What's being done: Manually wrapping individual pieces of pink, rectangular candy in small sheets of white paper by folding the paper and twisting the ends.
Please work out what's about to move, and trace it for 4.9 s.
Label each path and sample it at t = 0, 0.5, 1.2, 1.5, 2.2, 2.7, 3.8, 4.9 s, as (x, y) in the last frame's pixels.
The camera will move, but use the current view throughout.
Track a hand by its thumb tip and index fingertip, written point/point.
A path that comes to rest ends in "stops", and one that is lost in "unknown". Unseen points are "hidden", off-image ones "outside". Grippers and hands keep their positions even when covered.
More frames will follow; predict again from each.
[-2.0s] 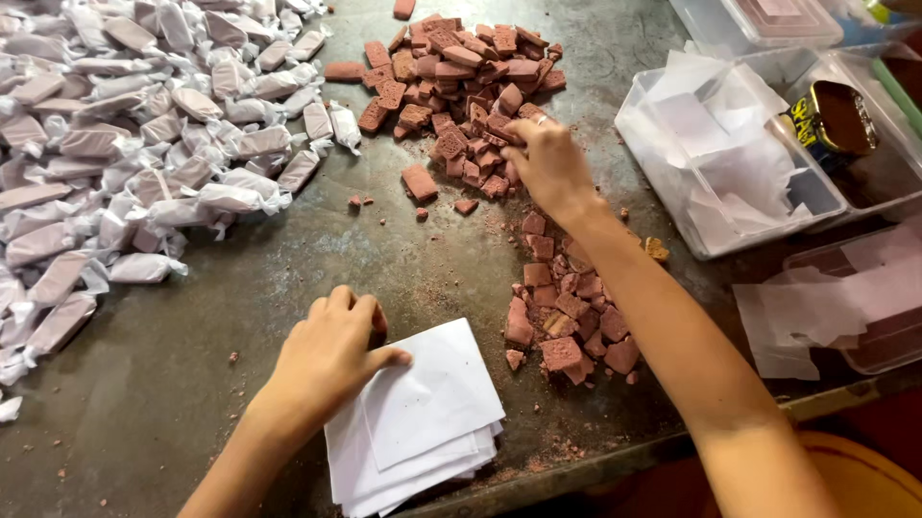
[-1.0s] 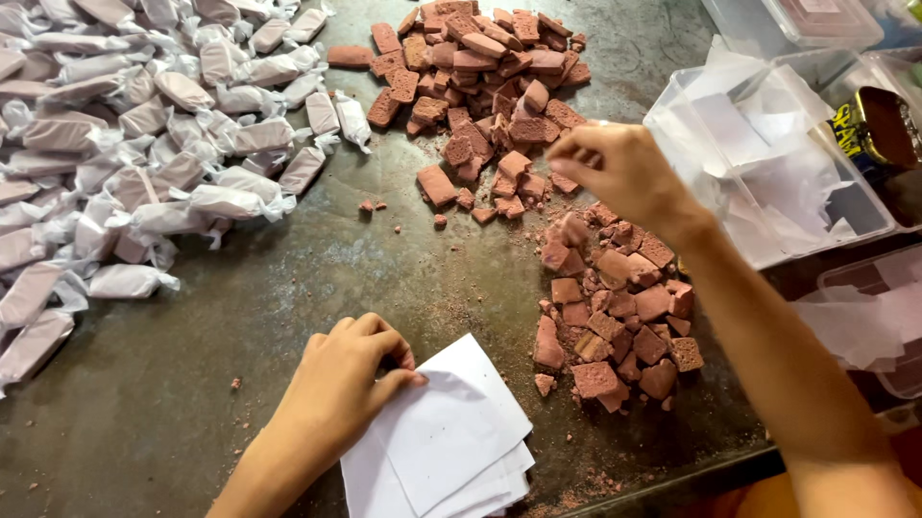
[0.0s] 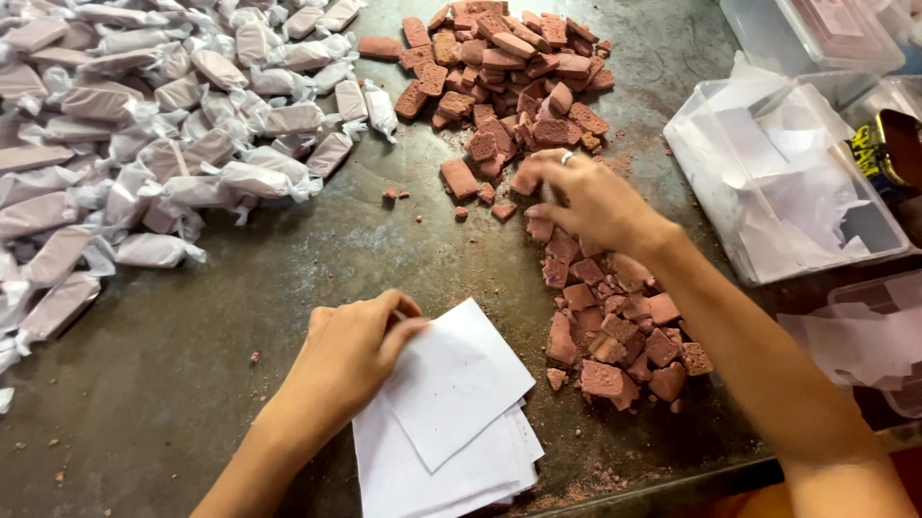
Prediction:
pink rectangular candy: (527, 178) (546, 276) hidden hidden (538, 294) (532, 261) (532, 261) (491, 333)
white paper wrapper: (455, 381) (455, 381) (483, 375) (477, 349) (447, 318) (468, 351) (483, 347) (463, 320)
left hand: (420, 326)/(417, 322) (425, 333)/(424, 306) (445, 341)/(460, 337) (457, 329)/(444, 327) (421, 291)/(446, 284) (464, 322)/(472, 321) (464, 324)/(416, 343) (480, 339)/(456, 286)
right hand: (529, 216)/(518, 179) (577, 265)/(564, 240) (505, 346)/(510, 326) (519, 337)/(514, 302) (558, 304)/(563, 289) (527, 328)/(537, 324) (556, 278)/(528, 273) (509, 340)/(516, 318)

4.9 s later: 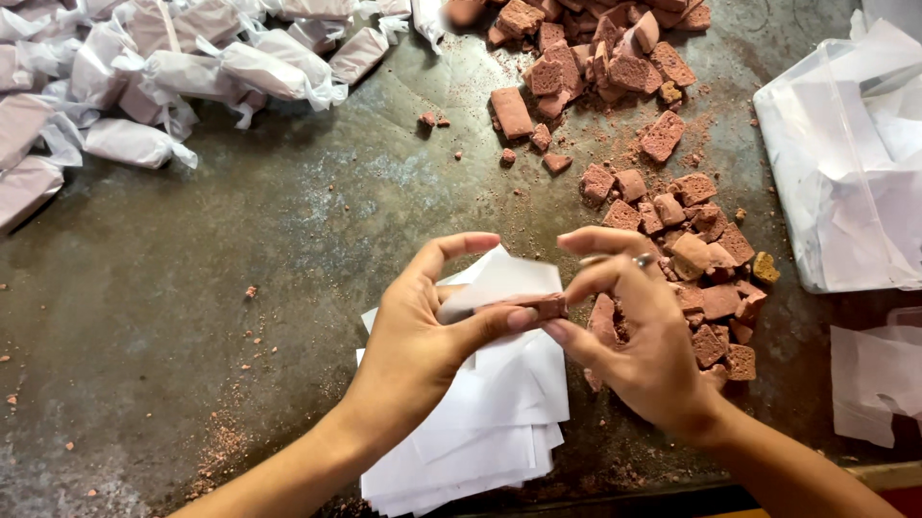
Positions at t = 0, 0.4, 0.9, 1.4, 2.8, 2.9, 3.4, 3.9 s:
pink rectangular candy: (530, 308) (532, 313) (545, 309) (538, 308) (544, 307) (541, 301) (541, 325) (558, 324)
white paper wrapper: (504, 291) (512, 278) (538, 275) (533, 288) (556, 309) (555, 303) (547, 324) (561, 324)
left hand: (526, 319)/(497, 246) (519, 303)/(492, 237) (534, 323)/(527, 279) (530, 314)/(529, 304) (534, 310)/(504, 323) (539, 312)/(511, 326) (545, 325)/(538, 319) (551, 343)/(548, 327)
right hand: (552, 320)/(565, 298) (545, 328)/(564, 300) (577, 317)/(602, 241) (573, 320)/(562, 300) (570, 392)/(593, 335) (589, 317)/(604, 327) (572, 361)/(553, 298) (591, 333)/(591, 316)

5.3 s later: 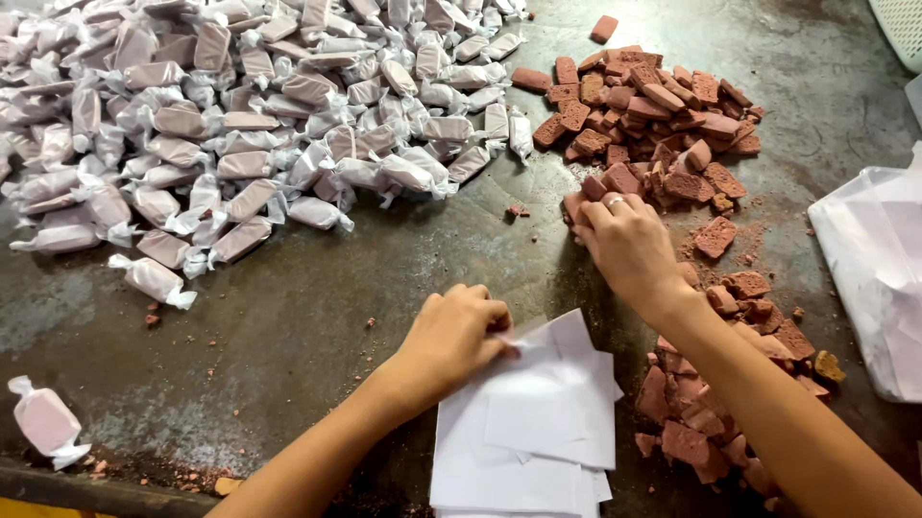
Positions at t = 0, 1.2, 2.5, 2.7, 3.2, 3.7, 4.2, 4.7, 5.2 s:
pink rectangular candy: (576, 209) (627, 353) (648, 357) (643, 354) (661, 358) (669, 362) (662, 363) hidden hidden
white paper wrapper: (536, 371) (613, 353) (615, 357) (624, 363) (629, 374) (634, 377) (635, 382) hidden hidden
left hand: (511, 350)/(498, 337) (601, 361)/(603, 343) (616, 374)/(611, 326) (607, 366)/(609, 353) (609, 377)/(611, 365) (610, 403)/(626, 354) (611, 393)/(611, 393) (516, 298)/(504, 228) (539, 380)/(540, 342)
right hand: (577, 233)/(586, 210) (642, 366)/(646, 377) (640, 387)/(622, 322) (725, 355)/(732, 342) (650, 402)/(682, 278) (671, 373)/(674, 376) (679, 372)/(677, 372) (638, 272)/(623, 277) (660, 267)/(646, 260)

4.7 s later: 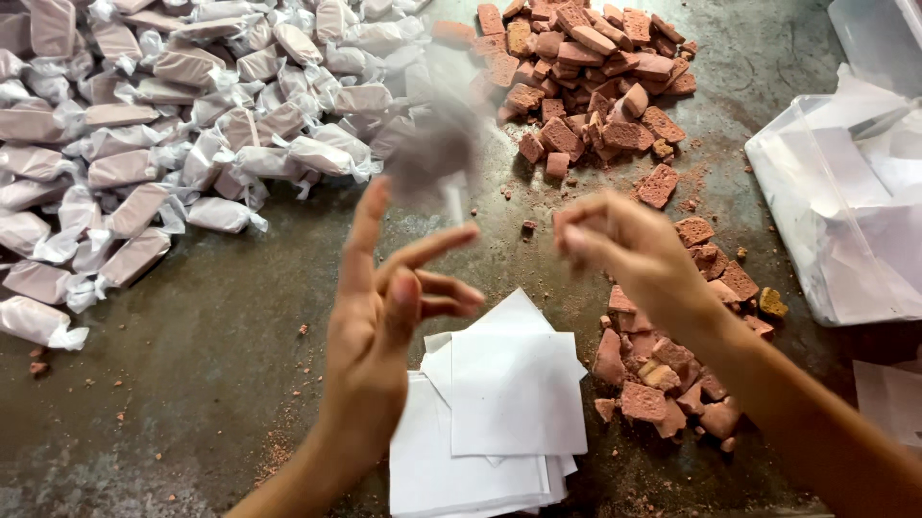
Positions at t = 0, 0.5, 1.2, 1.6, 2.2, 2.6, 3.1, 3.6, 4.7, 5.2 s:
pink rectangular candy: hidden hidden (621, 255) (532, 349) (539, 335) (563, 323) (559, 331) (572, 331) (565, 338) (537, 341)
white paper wrapper: (516, 393) (516, 393) (495, 400) (531, 328) (544, 322) (584, 319) (575, 314) (586, 317) (568, 337) (541, 340)
left hand: (429, 293)/(409, 214) (486, 362)/(483, 322) (483, 316)/(458, 329) (485, 307)/(481, 301) (521, 344)/(492, 284) (541, 364)/(546, 301) (504, 318)/(479, 263) (527, 356)/(526, 316) (541, 378)/(548, 340) (485, 367)/(500, 400)
right hand: (571, 238)/(557, 245) (594, 229)/(579, 223) (642, 275)/(648, 258) (558, 363)/(563, 347) (561, 347)/(538, 338) (594, 336)/(571, 321) (579, 337)/(601, 243) (599, 340)/(636, 231) (583, 317)/(596, 319) (581, 300)/(580, 299)

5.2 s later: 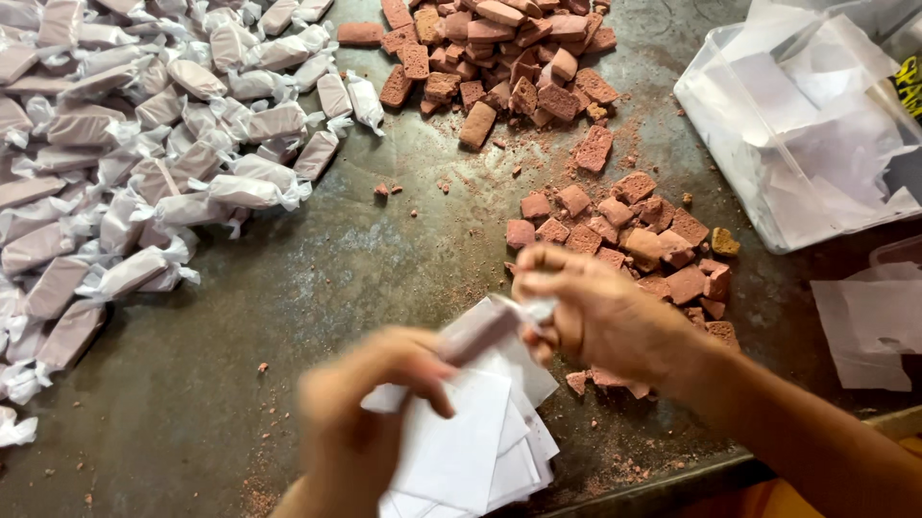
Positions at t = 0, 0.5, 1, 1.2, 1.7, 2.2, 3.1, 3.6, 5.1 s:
pink rectangular candy: (594, 148) (554, 229) (506, 328) (492, 341) (497, 345) (480, 327) (446, 334) (488, 349) hidden
white paper wrapper: hidden (441, 365) (451, 342) (465, 320) (437, 309) (453, 316) (477, 328) (499, 341) hidden
left hand: (424, 375)/(441, 405) (402, 329)/(387, 329) (411, 300)/(406, 299) (415, 305)/(398, 332) (375, 276)/(388, 253) (468, 338)/(446, 267) (456, 331)/(434, 339) (495, 372)/(492, 339) (380, 310)/(388, 296)
right hand: (522, 282)/(523, 281) (596, 195)/(598, 168) (540, 283)/(519, 284) (520, 303)/(499, 307) (514, 315)/(499, 319) (518, 314)/(490, 250) (525, 349)/(483, 256) (533, 316)/(526, 317) (485, 175)/(483, 152)

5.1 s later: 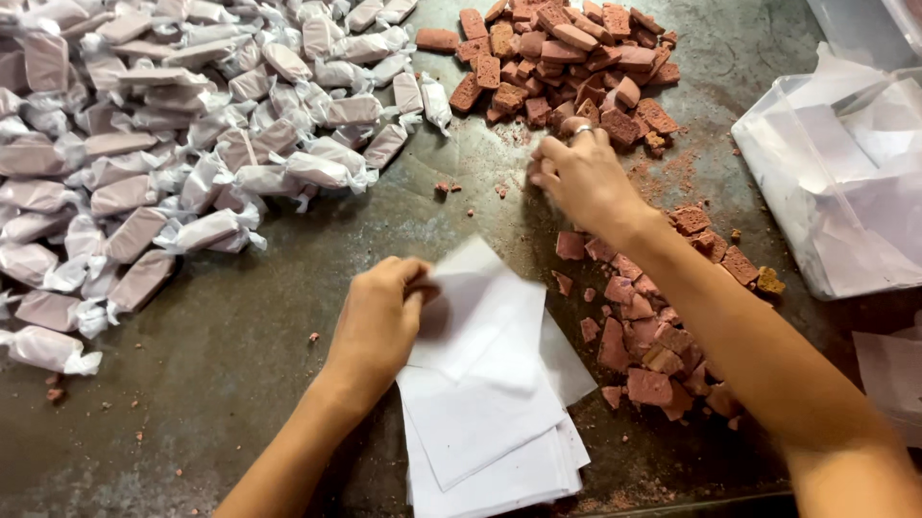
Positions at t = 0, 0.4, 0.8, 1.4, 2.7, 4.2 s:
brownish-pink rectangular candy: hidden (587, 225) (513, 326) (584, 252) (534, 303) (570, 295)
white paper wrapper: (468, 305) (457, 323) (504, 323) (526, 264) (529, 292) (544, 308)
left hand: (428, 293)/(437, 281) (439, 270)/(409, 277) (498, 298)/(455, 303) (457, 266)/(434, 238) (513, 312)/(502, 268) (535, 334)/(523, 269)
right hand: (538, 182)/(540, 160) (605, 238)/(601, 212) (519, 328)/(513, 319) (594, 247)/(593, 228) (558, 314)/(561, 308) (591, 296)/(602, 294)

